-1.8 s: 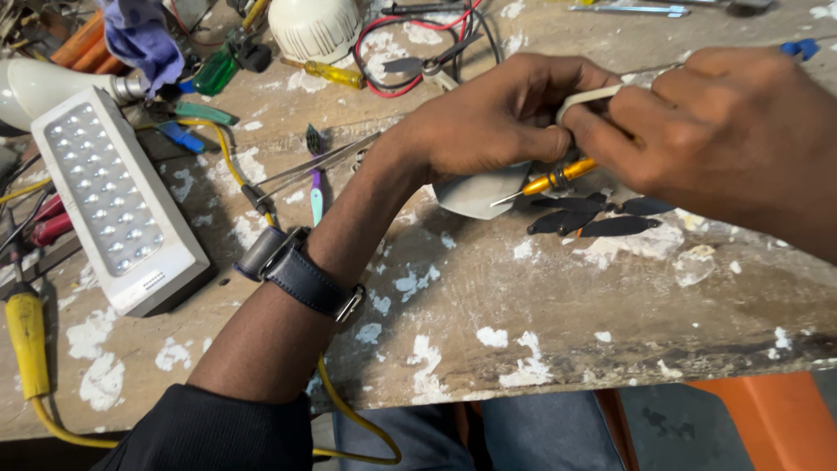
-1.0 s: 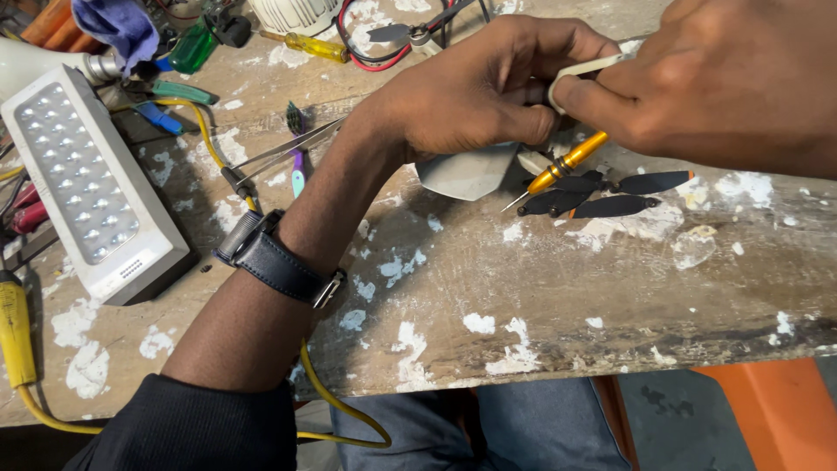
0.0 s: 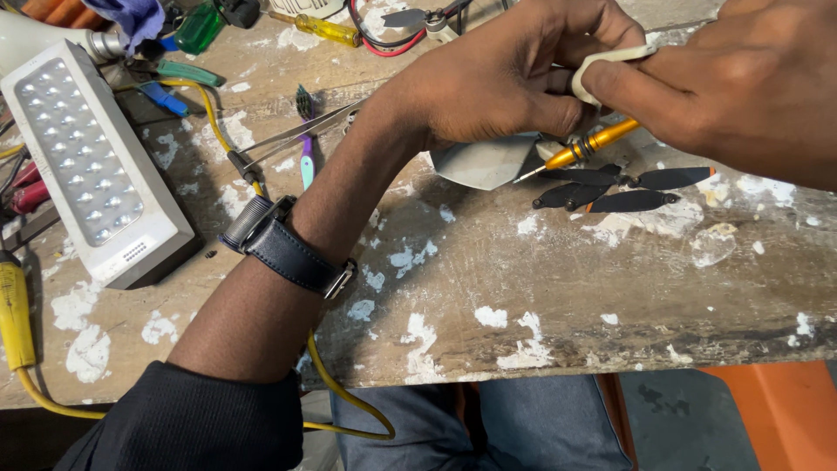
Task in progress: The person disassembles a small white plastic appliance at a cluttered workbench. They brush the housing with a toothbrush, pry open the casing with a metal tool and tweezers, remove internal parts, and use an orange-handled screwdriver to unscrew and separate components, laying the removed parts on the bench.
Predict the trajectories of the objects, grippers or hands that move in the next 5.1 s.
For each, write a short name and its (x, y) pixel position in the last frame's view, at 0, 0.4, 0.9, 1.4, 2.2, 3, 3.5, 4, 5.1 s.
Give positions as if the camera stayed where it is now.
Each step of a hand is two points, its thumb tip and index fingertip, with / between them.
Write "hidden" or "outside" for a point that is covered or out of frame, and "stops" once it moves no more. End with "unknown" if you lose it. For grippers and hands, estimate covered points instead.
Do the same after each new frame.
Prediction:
orange precision screwdriver: (586, 147) (589, 144) (574, 147) (569, 164) (568, 162) (575, 183) (574, 180) (560, 185) (575, 190)
left hand: (581, 131)/(648, 57) (582, 124)/(646, 48) (586, 131)/(642, 70) (587, 141)/(646, 71) (587, 149)/(656, 85) (581, 147)/(637, 80) (577, 149)/(633, 92) (581, 147)/(646, 71) (567, 127)/(624, 83)
right hand: (652, 99)/(611, 74) (638, 100)/(610, 74) (647, 97)/(633, 76) (651, 89)/(668, 88) (631, 92)/(625, 80) (652, 96)/(638, 77) (647, 104)/(648, 101) (647, 100)/(651, 91) (636, 108)/(612, 82)

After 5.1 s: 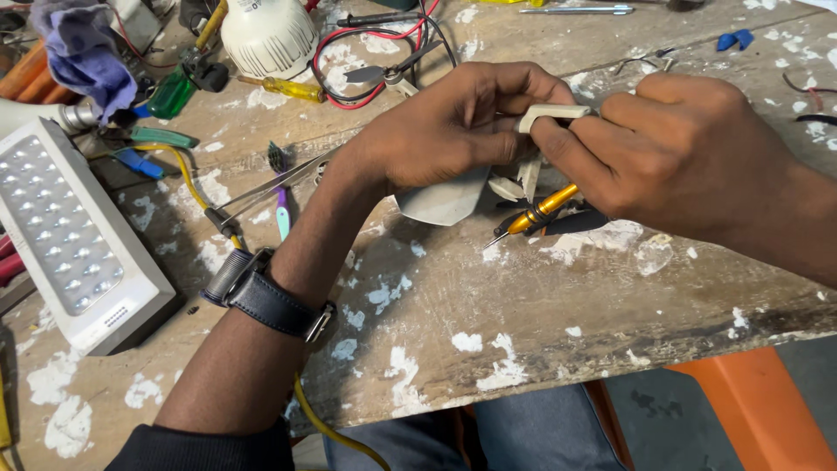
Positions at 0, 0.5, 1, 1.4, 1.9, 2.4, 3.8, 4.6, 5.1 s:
orange precision screwdriver: (540, 211) (551, 204) (692, 152) (690, 77) (621, 99) (635, 80) (614, 61) (597, 67) hidden
left hand: (525, 157)/(568, 117) (517, 147)/(563, 98) (513, 147)/(559, 113) (513, 140)/(557, 112) (532, 127)/(576, 97) (537, 133)/(562, 108) (536, 134)/(572, 100) (533, 130)/(571, 101) (518, 138)/(559, 102)
right hand: (582, 136)/(558, 116) (591, 137)/(565, 117) (675, 134)/(667, 78) (674, 89)/(682, 49) (619, 97)/(626, 97) (632, 73)/(629, 92) (606, 74)/(598, 80) (571, 32)/(569, 51) unknown

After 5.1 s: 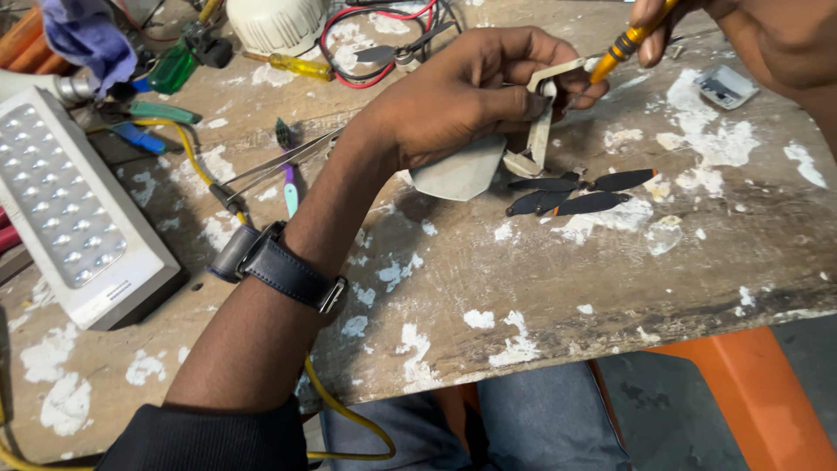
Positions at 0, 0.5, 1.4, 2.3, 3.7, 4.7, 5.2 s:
orange precision screwdriver: hidden hidden (603, 26) (597, 26) (648, 56) (564, 146) (565, 155)
left hand: (541, 108)/(583, 72) (529, 110)/(571, 72) (521, 109)/(559, 80) (525, 102)/(556, 76) (519, 99)/(568, 63) (522, 108)/(574, 55) (534, 107)/(577, 60)

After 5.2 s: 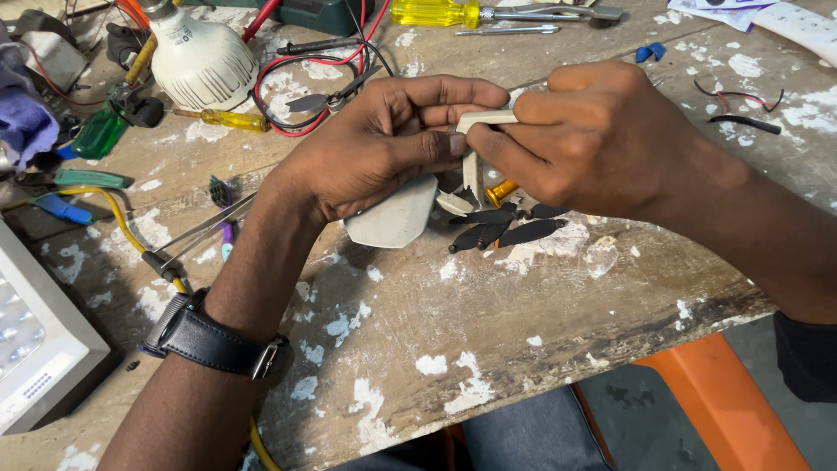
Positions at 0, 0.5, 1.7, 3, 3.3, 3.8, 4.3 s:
white plastic folding drone: (400, 204) (400, 203) (402, 220) (416, 219) (412, 219) (403, 196) (396, 197)
orange precision screwdriver: (502, 191) (507, 193) (669, 64) (681, 70) (711, 25) (638, 91) (555, 113)
left hand: (463, 147)/(500, 98) (462, 143)/(499, 97) (464, 175)/(507, 137) (477, 190)/(498, 154) (470, 177)/(501, 135) (460, 141)/(491, 118) (452, 148)/(489, 117)
right hand: (505, 136)/(484, 127) (509, 133)/(496, 125) (631, 112)/(618, 79) (655, 94)/(661, 82) (676, 39)/(681, 28) (598, 130)/(599, 71) (517, 152)/(533, 104)

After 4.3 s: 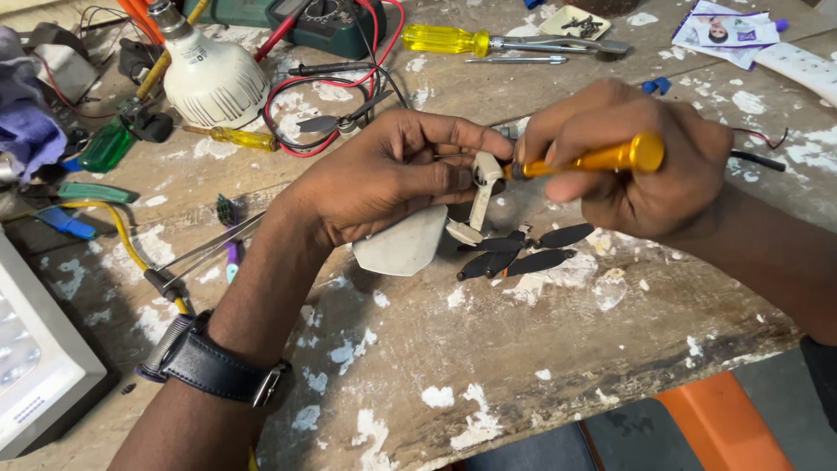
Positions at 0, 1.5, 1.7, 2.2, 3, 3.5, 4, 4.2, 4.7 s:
white plastic folding drone: (409, 232) (410, 230) (411, 230) (414, 247) (402, 256) (402, 255) (402, 262) (455, 210) (427, 184)
orange precision screwdriver: (585, 161) (571, 187) (571, 190) (543, 174) (514, 201) (510, 187) (508, 176) (592, 158) (552, 160)
left hand: (470, 184)/(507, 154) (466, 161)/(498, 151) (467, 159)/(499, 151) (487, 214)/(507, 153) (481, 220)/(499, 198) (479, 220)/(505, 196) (484, 225)/(499, 185) (494, 245)/(500, 158) (449, 278)/(436, 152)
right hand: (544, 199)/(560, 150) (532, 229)/(551, 172) (530, 229)/(549, 173) (504, 196)/(520, 170) (498, 230)/(498, 192) (604, 196)/(495, 142) (598, 198)/(533, 169) (638, 166)/(583, 154) (568, 182)/(531, 173)

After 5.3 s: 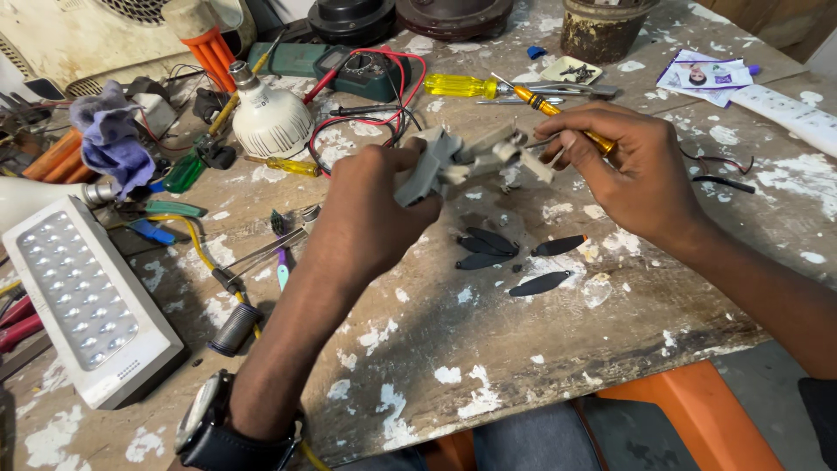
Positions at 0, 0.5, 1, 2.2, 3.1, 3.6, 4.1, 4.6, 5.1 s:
white plastic folding drone: (432, 165) (350, 111) (295, 150) (386, 239) (407, 250) (406, 255) (406, 255) (406, 255) (398, 254)
orange precision screwdriver: (562, 118) (516, 159) (458, 201) hidden (512, 170) (555, 152) (536, 192) (580, 138) (342, 197)
left hand: (433, 199)/(424, 159) (324, 136)/(332, 115) (234, 174)/(264, 165) (343, 260)/(378, 256) (389, 318)/(376, 340) (339, 330)/(322, 291) (299, 314)/(307, 279) (285, 311)/(289, 256) (288, 289)/(285, 240)
right hand: (565, 143)/(541, 131) (509, 209)/(501, 179) (462, 272)/(457, 221) (485, 208)/(479, 204) (548, 189)/(511, 177) (598, 170)/(568, 160) (551, 243)/(549, 208) (543, 144)/(543, 132) (356, 180)/(350, 184)

